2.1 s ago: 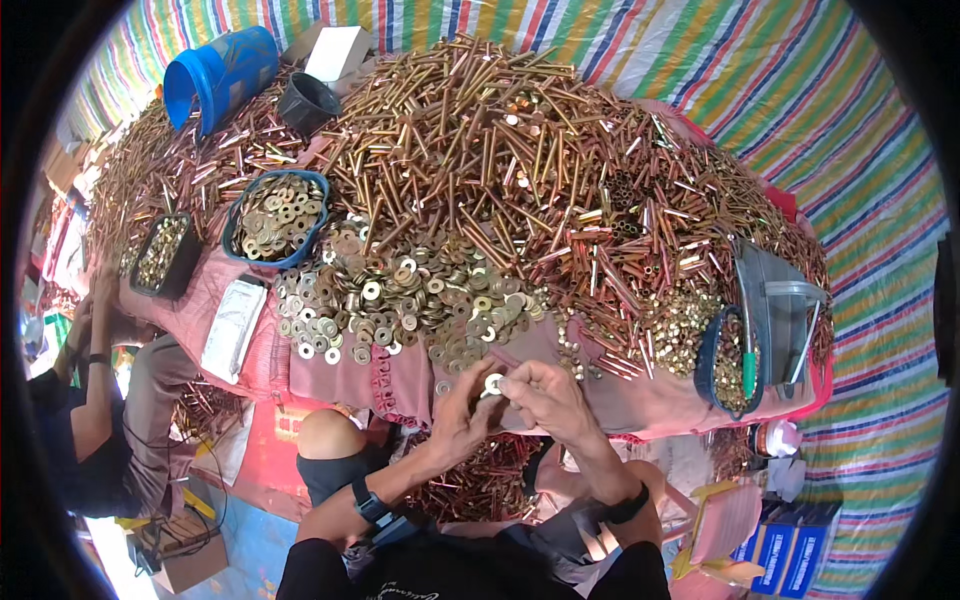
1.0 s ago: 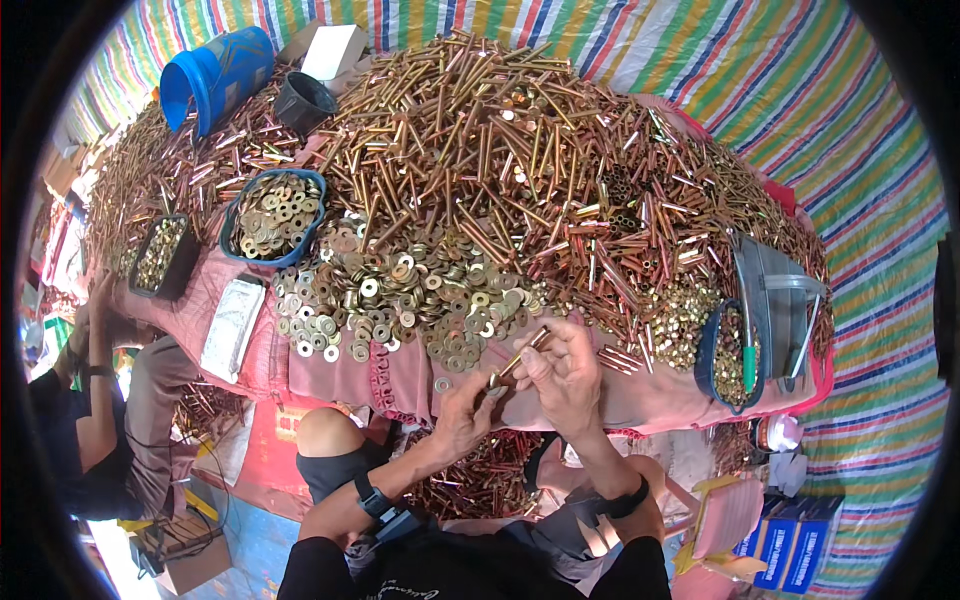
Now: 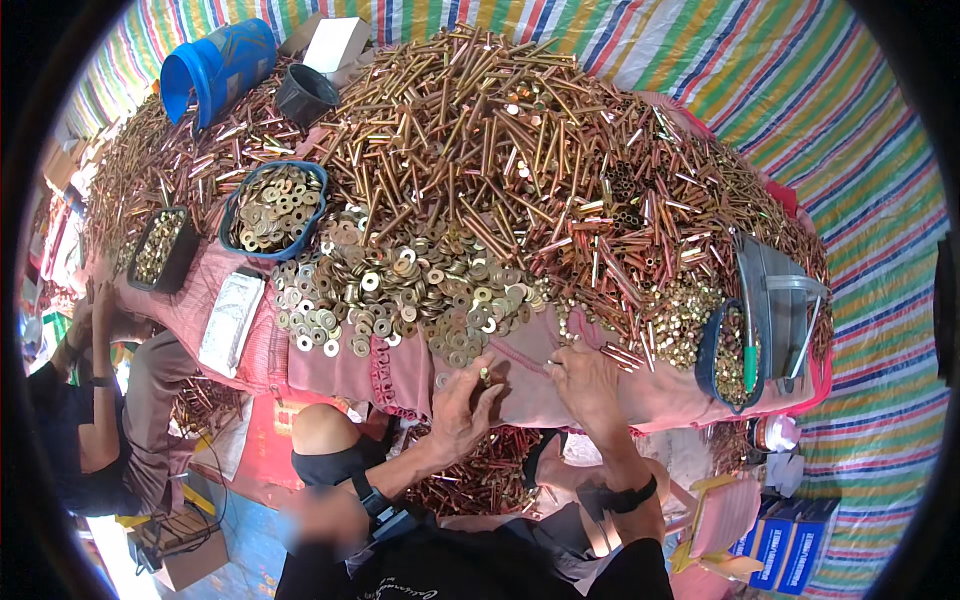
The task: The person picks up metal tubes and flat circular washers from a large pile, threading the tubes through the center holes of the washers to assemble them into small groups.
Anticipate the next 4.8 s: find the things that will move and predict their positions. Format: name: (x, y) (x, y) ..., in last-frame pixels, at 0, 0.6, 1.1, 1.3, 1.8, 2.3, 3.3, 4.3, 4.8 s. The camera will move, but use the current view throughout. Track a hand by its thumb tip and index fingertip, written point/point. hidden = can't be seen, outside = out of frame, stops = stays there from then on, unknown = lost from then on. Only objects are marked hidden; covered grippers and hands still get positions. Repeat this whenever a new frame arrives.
brass bolt: (486, 376) (495, 376) (498, 373) (501, 376) (507, 378) (508, 382) (507, 407) hidden hidden
copper-colored metal tube: (485, 374) (496, 373) (499, 370) (504, 375) (513, 378) (518, 383) (521, 397) hidden hidden
small brass nut: (552, 361) (525, 363) (520, 359) (507, 369) hidden hidden hidden hidden hidden
left hand: (497, 389)/(492, 356) (501, 387)/(501, 356) (499, 385)/(501, 357) (499, 388)/(501, 360) (498, 392)/(502, 371) (496, 392)/(502, 376) (505, 433)/(499, 417) (447, 366)/(439, 353) (444, 360)/(435, 350)
right hand: (550, 368)/(557, 361) (533, 365)/(524, 350) (527, 362)/(515, 345) (505, 376)/(504, 356) (496, 385)/(505, 367) (494, 390)/(505, 371) (501, 402)/(518, 393) (510, 366)/(527, 374) (508, 358)/(523, 366)

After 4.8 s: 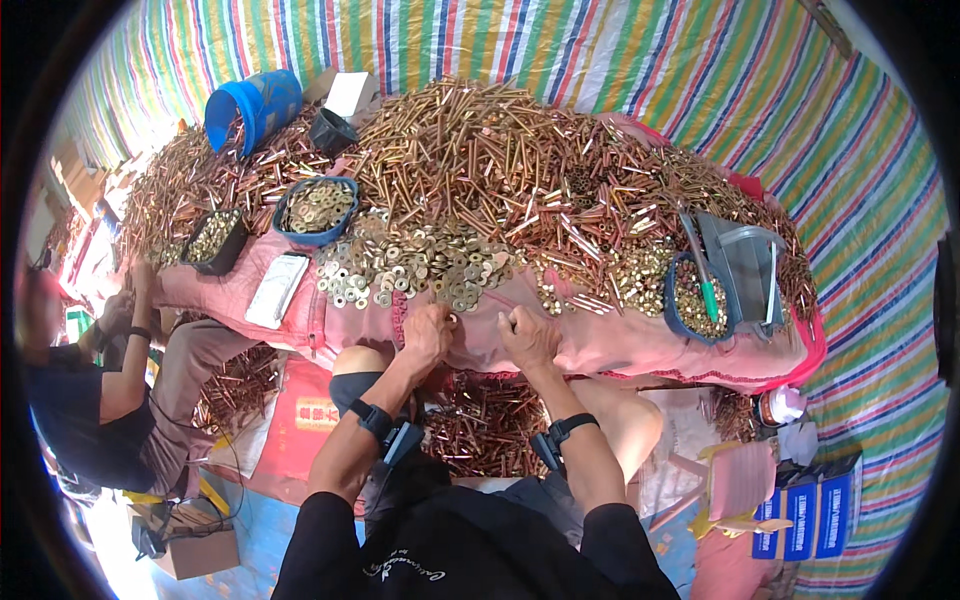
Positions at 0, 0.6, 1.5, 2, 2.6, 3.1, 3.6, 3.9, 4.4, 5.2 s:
bunch of brass bolts: hidden hidden hidden hidden (494, 216) (486, 221) (490, 210) (495, 237) (472, 286) (476, 299)
left hand: (450, 327)/(442, 319) (448, 318)/(443, 309) (462, 315)/(461, 316) (460, 320)/(461, 326) (462, 326)/(462, 329) (463, 325)/(465, 327) (453, 314)/(458, 318) (472, 287)/(473, 284) (481, 275)/(484, 270) (490, 299)/(485, 293)
right hand: (501, 317)/(514, 323) (499, 316)/(513, 324) (504, 324)/(520, 331) (488, 236)/(507, 229) (479, 245)/(502, 228) (488, 239)/(494, 227) (492, 220)/(499, 207) (500, 253)/(504, 247) (485, 295)/(473, 263) (479, 294)/(477, 276)

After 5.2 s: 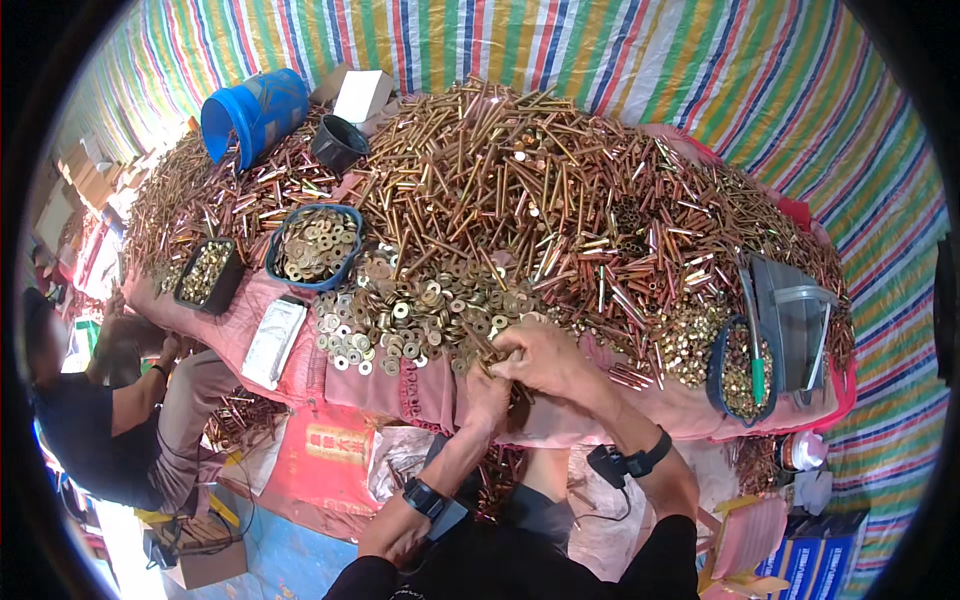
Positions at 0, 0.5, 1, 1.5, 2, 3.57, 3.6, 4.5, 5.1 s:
bunch of brass bolts: (498, 364) (504, 373) (500, 363) (490, 374) (499, 354) (489, 385) (489, 386) (499, 399) (495, 403)
left hand: (514, 361)/(510, 353) (523, 372)/(518, 357) (535, 370)/(523, 356) (496, 348)/(512, 346) (519, 369)/(520, 359) (513, 377)/(508, 369) (512, 379)/(507, 370) (521, 394)/(515, 384) (524, 399)/(516, 390)
right hand: (501, 366)/(500, 340) (504, 375)/(504, 356) (519, 349)/(512, 341) (543, 353)/(544, 348) (500, 339)/(507, 320) (576, 372)/(576, 364) (568, 370)/(569, 361) (542, 359)/(544, 349) (531, 362)/(540, 353)

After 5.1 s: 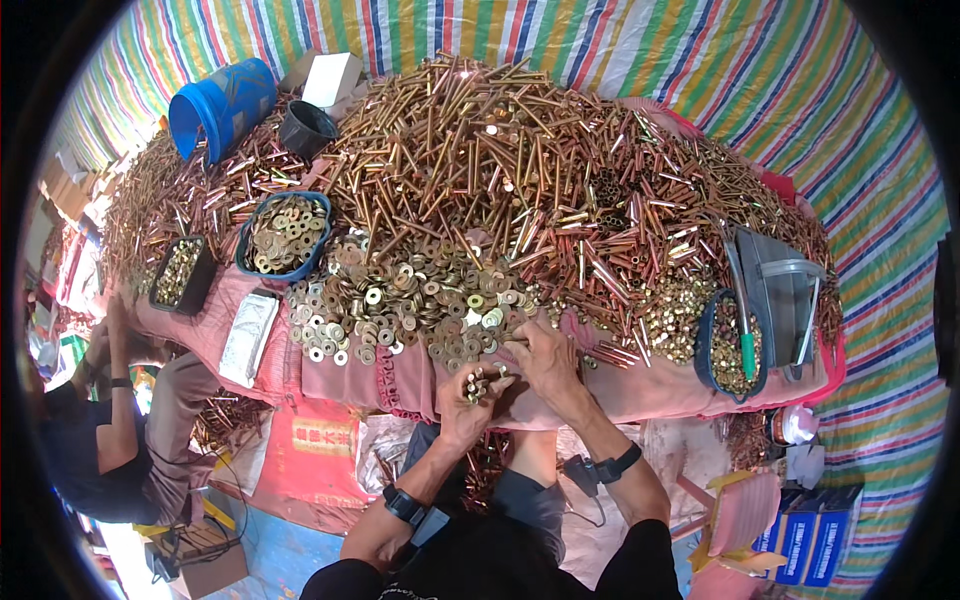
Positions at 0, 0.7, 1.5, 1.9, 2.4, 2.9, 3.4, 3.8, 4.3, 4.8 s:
flat metal washer: (510, 342) (507, 364) (507, 370) (510, 370) (514, 373) hidden hidden hidden hidden hidden
copper-colored metal tube: hidden hidden (601, 354) (599, 344) (543, 348) (521, 359) (504, 367) (505, 369) (511, 374) (528, 366)
small brass nut: hidden hidden hidden hidden hidden hidden hidden (587, 363) (514, 367) hidden
right hand: (512, 343)/(520, 334) (512, 358)/(512, 355) (613, 368)/(619, 362) (611, 354)/(612, 343) (534, 345)/(538, 338) (506, 364)/(509, 341) (604, 371)/(608, 361) (582, 367)/(580, 356) (520, 372)/(513, 354) (511, 372)/(521, 358)

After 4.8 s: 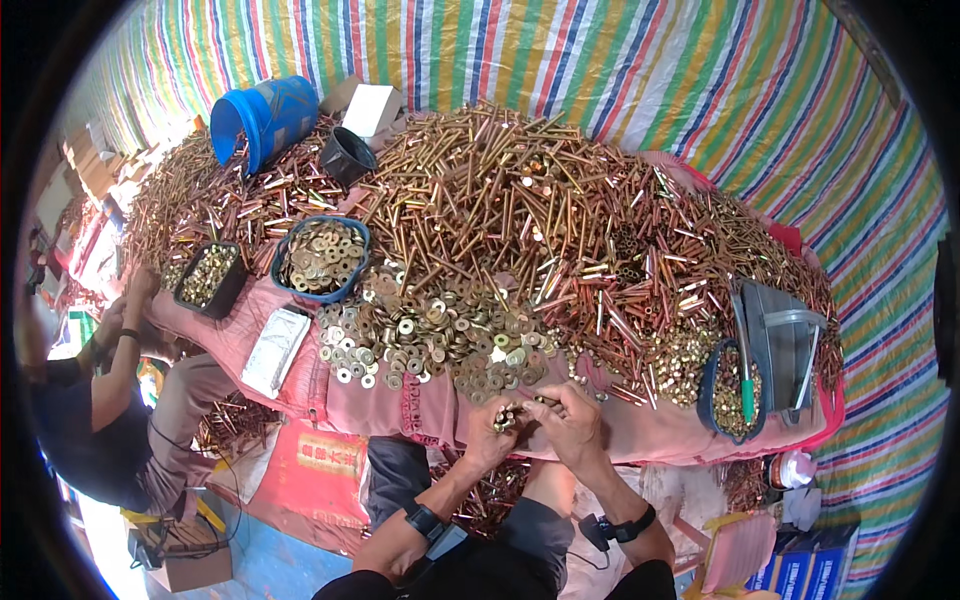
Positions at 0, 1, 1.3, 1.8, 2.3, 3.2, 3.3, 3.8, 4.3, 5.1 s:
copper-colored metal tube: (546, 402) (540, 405) (547, 407) (546, 410) (537, 407) (542, 411) (543, 410) (567, 412) hidden hidden
flat metal washer: hidden hidden hidden hidden hidden hidden hidden hidden (548, 371) (516, 400)
left hand: (525, 415)/(522, 411) (526, 416)/(525, 407) (528, 417)/(523, 411) (527, 418)/(521, 414) (528, 417)/(523, 413) (527, 420)/(523, 414) (526, 420)/(522, 414) (529, 421)/(526, 413) (515, 415)/(518, 391) (511, 421)/(527, 406)
right hand: (530, 406)/(540, 394) (538, 409)/(534, 393) (531, 410)/(540, 397) (529, 412)/(537, 398) (536, 410)/(539, 399) (526, 418)/(543, 408) (528, 418)/(546, 407) (541, 410)/(555, 404) (547, 375)/(548, 376) (522, 393)/(521, 394)

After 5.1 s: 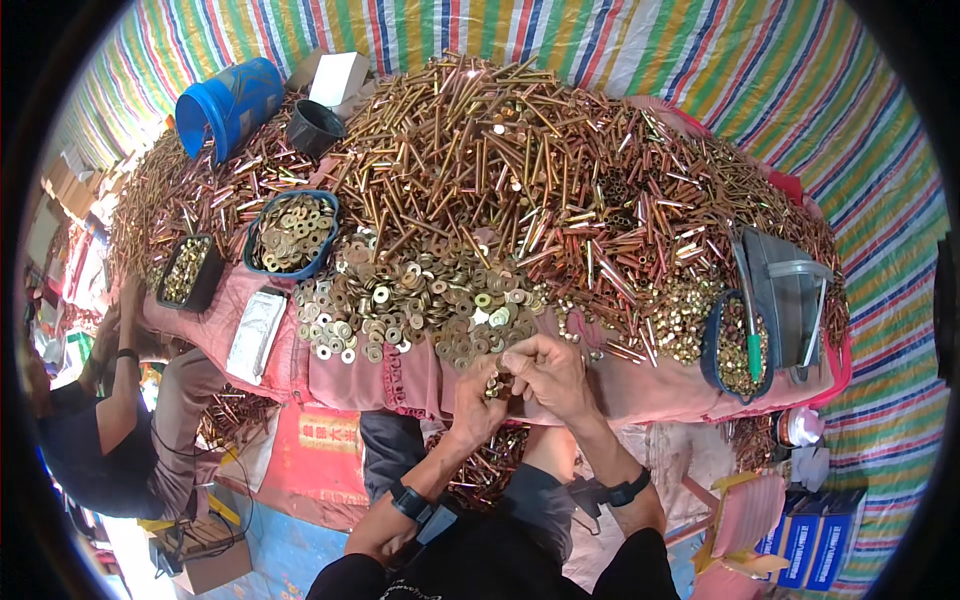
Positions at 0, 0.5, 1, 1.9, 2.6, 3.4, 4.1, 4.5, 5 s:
flat metal washer: (502, 364) (522, 374) (520, 376) (524, 377) hidden hidden hidden hidden hidden
copper-colored metal tube: hidden (616, 352) (618, 352) (539, 363) (514, 371) (522, 373) (530, 373) (538, 377) (538, 378)
small brass nut: hidden hidden hidden hidden (595, 355) (524, 362) hidden hidden hidden
left hand: (500, 387)/(516, 369) (509, 390)/(519, 364) (518, 387)/(519, 370) (524, 387)/(524, 369) (516, 387)/(513, 365) (517, 388)/(520, 362) (513, 391)/(514, 374) stops
right hand: (508, 357)/(507, 357) (626, 362)/(631, 354) (623, 365)/(633, 358) (541, 355)/(543, 328) (599, 363)/(602, 352) (530, 367)/(526, 353) (523, 373)/(529, 360) (513, 386)/(531, 371) (519, 384)/(531, 372)

